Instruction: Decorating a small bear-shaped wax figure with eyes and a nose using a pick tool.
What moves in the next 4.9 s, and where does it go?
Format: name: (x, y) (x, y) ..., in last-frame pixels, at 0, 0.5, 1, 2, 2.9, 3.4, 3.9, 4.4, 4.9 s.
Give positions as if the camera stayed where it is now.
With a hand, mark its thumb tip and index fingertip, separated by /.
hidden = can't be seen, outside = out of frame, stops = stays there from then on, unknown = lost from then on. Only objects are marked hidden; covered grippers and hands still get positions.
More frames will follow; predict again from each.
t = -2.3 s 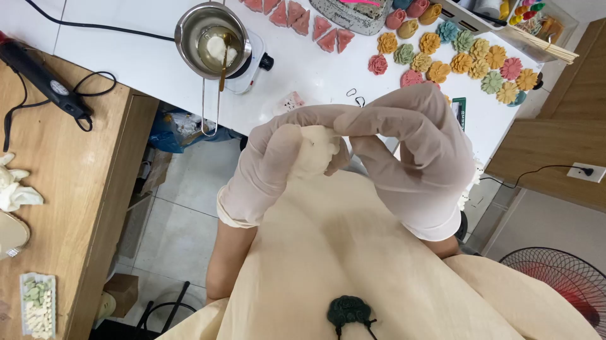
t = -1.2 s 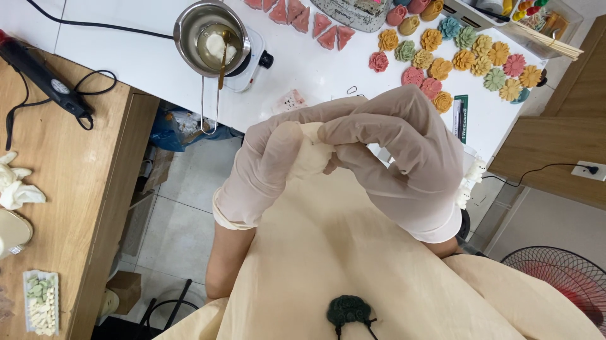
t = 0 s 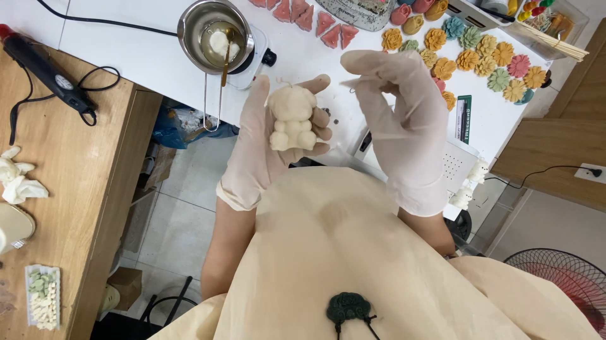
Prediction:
plain white wax bear: (293, 117) (288, 126) (276, 117) (249, 63) (225, 54) (222, 41) (215, 49) stops
gold stirring spoon: (226, 63) (226, 63) (226, 63) (226, 63) (226, 63) (226, 63) (226, 63) (226, 63) (236, 56)
steel melting pot with wire handle: (215, 37) (215, 37) (215, 37) (215, 37) (235, 44) (239, 43) (251, 49) (213, 39) (213, 39)
left hand: (257, 78)/(325, 83) (260, 98)/(309, 106) (246, 91)/(290, 93) (201, 105)/(205, 95) (232, 114)/(247, 108) (228, 110)/(243, 104) (227, 108)/(242, 104) (191, 72)/(163, 59) (236, 78)/(218, 78)
right hand: (359, 93)/(361, 71) (336, 110)/(308, 92) (293, 131)/(296, 87) (243, 83)/(255, 46) (232, 72)/(222, 37) (228, 54)/(226, 27) (381, 66)/(386, 41) (485, 136)/(492, 120) (338, 97)/(334, 84)

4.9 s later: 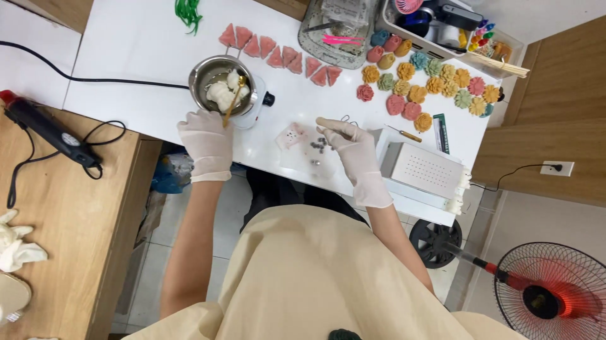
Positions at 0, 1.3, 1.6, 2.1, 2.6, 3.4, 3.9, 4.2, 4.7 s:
white wax bear with black eyes: (454, 205) (454, 205) (454, 205) (454, 205) (454, 205) (454, 205) (454, 205) (454, 205) (448, 167)
gold stirring spoon: (232, 105) (195, 105) (184, 107) (178, 108) (180, 108) (196, 119) (212, 121) (224, 122) (224, 122)
left hand: (230, 122)/(213, 123) (182, 126)/(185, 121) (177, 125)/(176, 114) (170, 124)/(169, 110) (170, 128)/(171, 112) (199, 136)/(195, 109) (280, 131)/(276, 103) (379, 156)/(376, 128) (371, 186)/(363, 165)
right hand: (327, 133)/(322, 122) (220, 98)/(224, 89) (216, 101)/(222, 94) (217, 107)/(223, 101) (218, 98)/(222, 89) (291, 115)/(295, 108) (407, 161)/(413, 152) (480, 191)/(485, 184) (440, 170)/(468, 162)

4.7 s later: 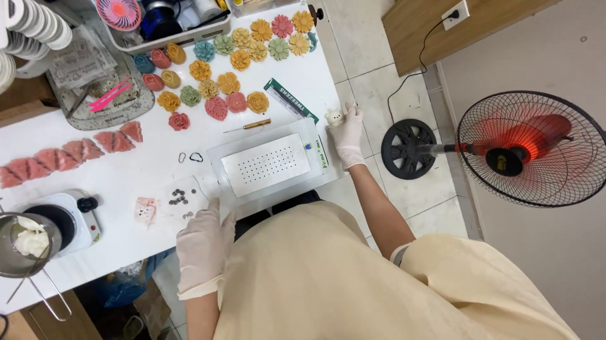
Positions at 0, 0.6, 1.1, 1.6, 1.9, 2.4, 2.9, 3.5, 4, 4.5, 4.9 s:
white wax bear with black eyes: (335, 117) (290, 111) (149, 216) (122, 233) (129, 236) (134, 230) (133, 231) (135, 230) (134, 230) (125, 229) (141, 242)
thin metal pick: hidden hidden hidden (128, 221) (125, 227) (126, 231) (130, 228) (133, 228) (133, 227) (126, 219) (156, 196)
left hand: (233, 214)/(213, 199) (185, 204)/(187, 185) (111, 221)/(138, 195) (75, 233)/(114, 203) (78, 232)/(125, 207) (82, 225)/(131, 206) (82, 226)/(130, 205) (83, 224)/(135, 205) (83, 223)/(133, 205) (67, 232)/(118, 204) (100, 248)/(136, 228)
right hand: (326, 128)/(345, 103) (283, 122)/(289, 82) (150, 209)/(134, 194) (146, 221)/(136, 214) (139, 229)/(125, 222) (139, 229)/(125, 223) (143, 226)/(129, 222) (146, 226)/(131, 221) (148, 225)/(133, 221) (138, 220)/(131, 214) (165, 196)/(159, 191)

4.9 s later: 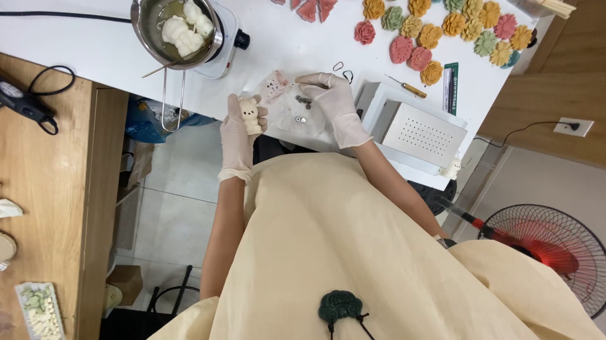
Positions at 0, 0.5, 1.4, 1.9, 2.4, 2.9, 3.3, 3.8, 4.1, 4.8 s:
white wax bear with black eyes: (250, 114) (248, 110) (242, 104) (245, 98) (237, 107) (240, 108) stops
thin metal pick: (294, 84) (271, 85) (276, 88) (261, 92) (255, 100) stops
left hand: (229, 95)/(259, 100) (230, 93)/(254, 97) (217, 84)/(250, 79) (217, 72)/(252, 44) (213, 86)/(242, 49) (218, 84)/(244, 51) stops
right hand: (302, 89)/(299, 81) (276, 83)/(273, 78) (291, 92)/(283, 81) (283, 94)/(268, 81) (271, 96)/(266, 92) (272, 98)/(266, 94) (268, 99)/(262, 92) (272, 93)/(262, 90) stops

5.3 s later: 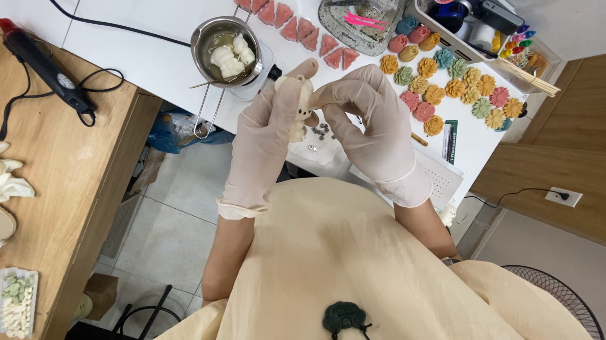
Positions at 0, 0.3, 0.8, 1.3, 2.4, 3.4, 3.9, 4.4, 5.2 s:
white wax bear with black eyes: (300, 110) (301, 110) (301, 110) (303, 112) (304, 115) (309, 106) (310, 105) (310, 103) (268, 113)
thin metal pick: (313, 108) (314, 108) (314, 108) (316, 111) (322, 121) (325, 118) (326, 117) (327, 116) (337, 99)
left hand: (293, 86)/(310, 69) (294, 85)/(311, 68) (292, 85)/(313, 71) (293, 85)/(315, 73) (260, 109)/(313, 64) (276, 107)/(306, 51) (275, 108)/(309, 51) (276, 106)/(309, 48) (238, 98)/(263, 76)
right hand: (328, 110)/(320, 99) (326, 110)/(320, 99) (326, 111)/(322, 100) (330, 114)/(323, 101) (334, 125)/(336, 117) (335, 125)/(339, 113) (336, 125)/(340, 114) (337, 123)/(341, 116) (351, 107)/(350, 95)

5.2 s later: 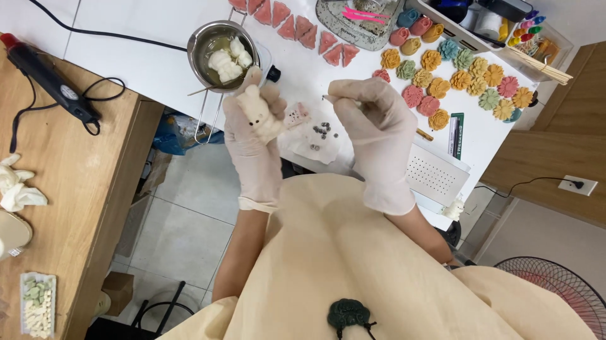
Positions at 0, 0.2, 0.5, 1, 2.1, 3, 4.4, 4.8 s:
white wax bear with black eyes: (259, 114) (262, 137) (277, 133) (280, 131) (286, 96) (295, 101) (299, 92) (303, 92)
thin metal pick: (328, 96) (310, 100) (297, 106) hidden (310, 88) (324, 113) (324, 103) (324, 105)
left hand: (226, 101)/(253, 77) (249, 119)/(268, 117) (269, 116)/(282, 117) (273, 113)/(284, 117) (248, 85)/(293, 50) (255, 124)/(324, 30) (255, 105)/(325, 29) (262, 104)/(334, 37)
right hand: (342, 104)/(340, 92) (318, 105)/(315, 94) (302, 109)/(302, 105) (299, 104)/(304, 108) (329, 100)/(328, 80) (344, 120)/(350, 114) (343, 109)/(347, 106) (346, 105)/(346, 104)

